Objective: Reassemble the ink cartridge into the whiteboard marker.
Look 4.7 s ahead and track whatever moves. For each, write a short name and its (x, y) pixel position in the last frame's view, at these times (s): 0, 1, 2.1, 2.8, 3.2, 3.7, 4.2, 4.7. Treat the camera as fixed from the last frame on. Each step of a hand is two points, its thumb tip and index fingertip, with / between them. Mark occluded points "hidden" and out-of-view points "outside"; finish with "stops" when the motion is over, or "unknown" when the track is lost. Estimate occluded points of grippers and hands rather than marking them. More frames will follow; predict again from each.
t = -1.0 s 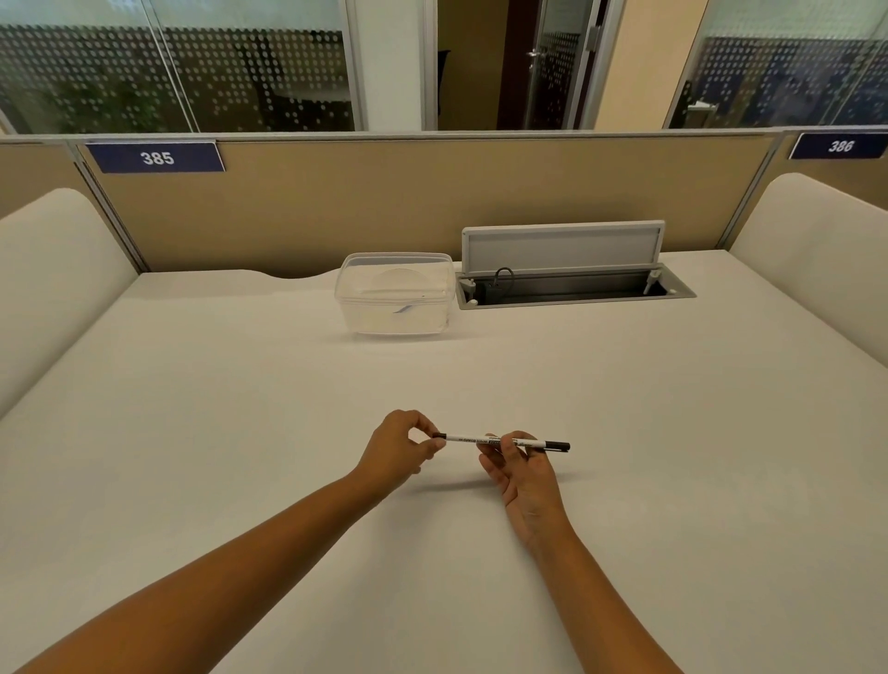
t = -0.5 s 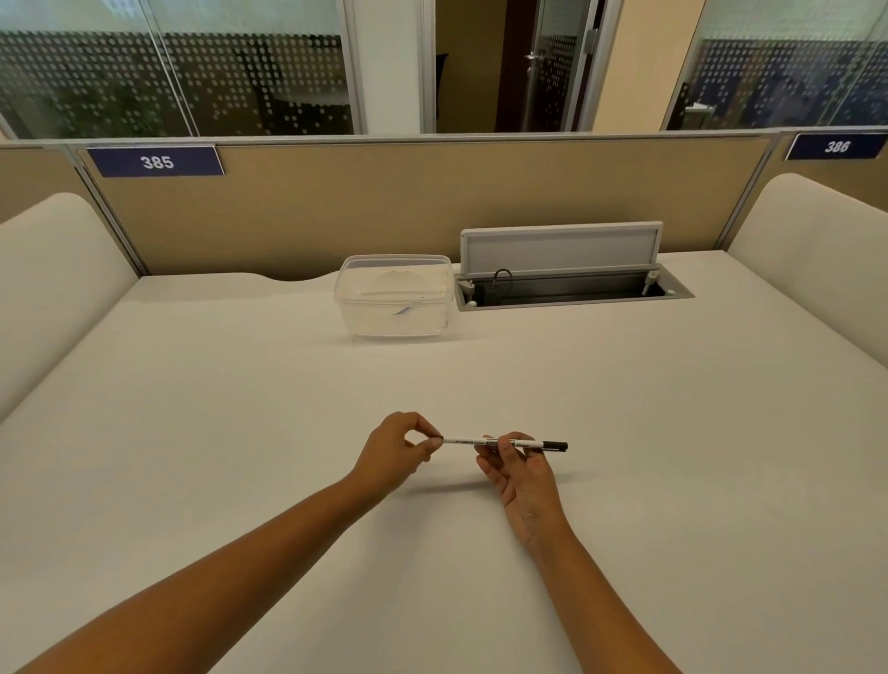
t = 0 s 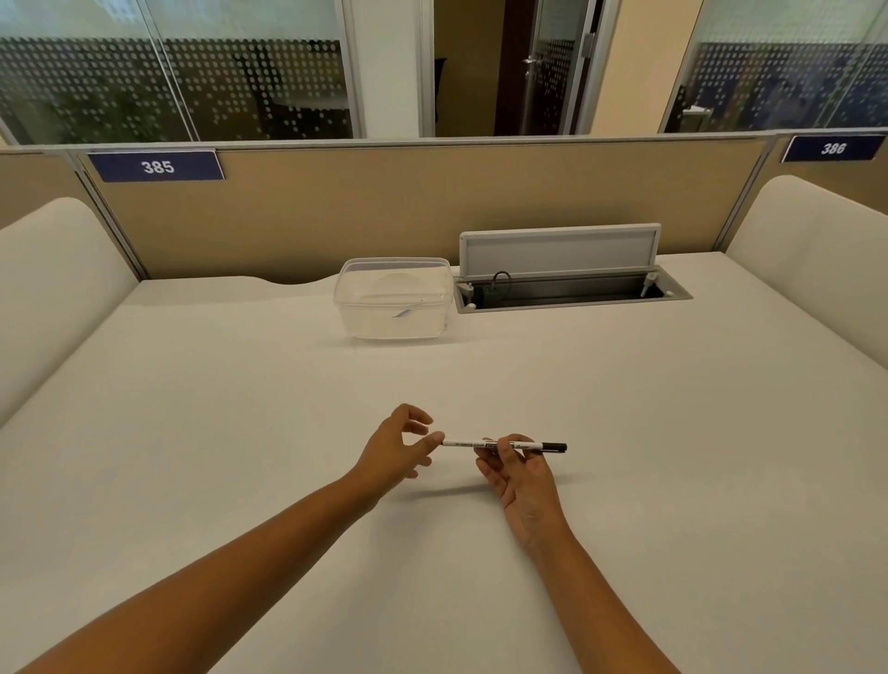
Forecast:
white marker with black cap: (499, 446) (498, 445) (483, 450) (482, 448) (485, 445) (475, 450) (449, 429) (442, 457)
left hand: (441, 425)/(431, 425) (445, 441)/(439, 439) (411, 451)/(418, 476) (418, 452)/(422, 481) (432, 471)/(438, 491) (426, 476)/(429, 505) (428, 488)/(424, 498) (367, 484)/(370, 472)
right hand: (499, 441)/(501, 440) (499, 441)/(500, 441) (477, 444)/(471, 444) (473, 447)/(470, 445) (481, 440)/(473, 437) (469, 440)/(462, 450) (436, 445)/(443, 432) (431, 467)/(444, 446)

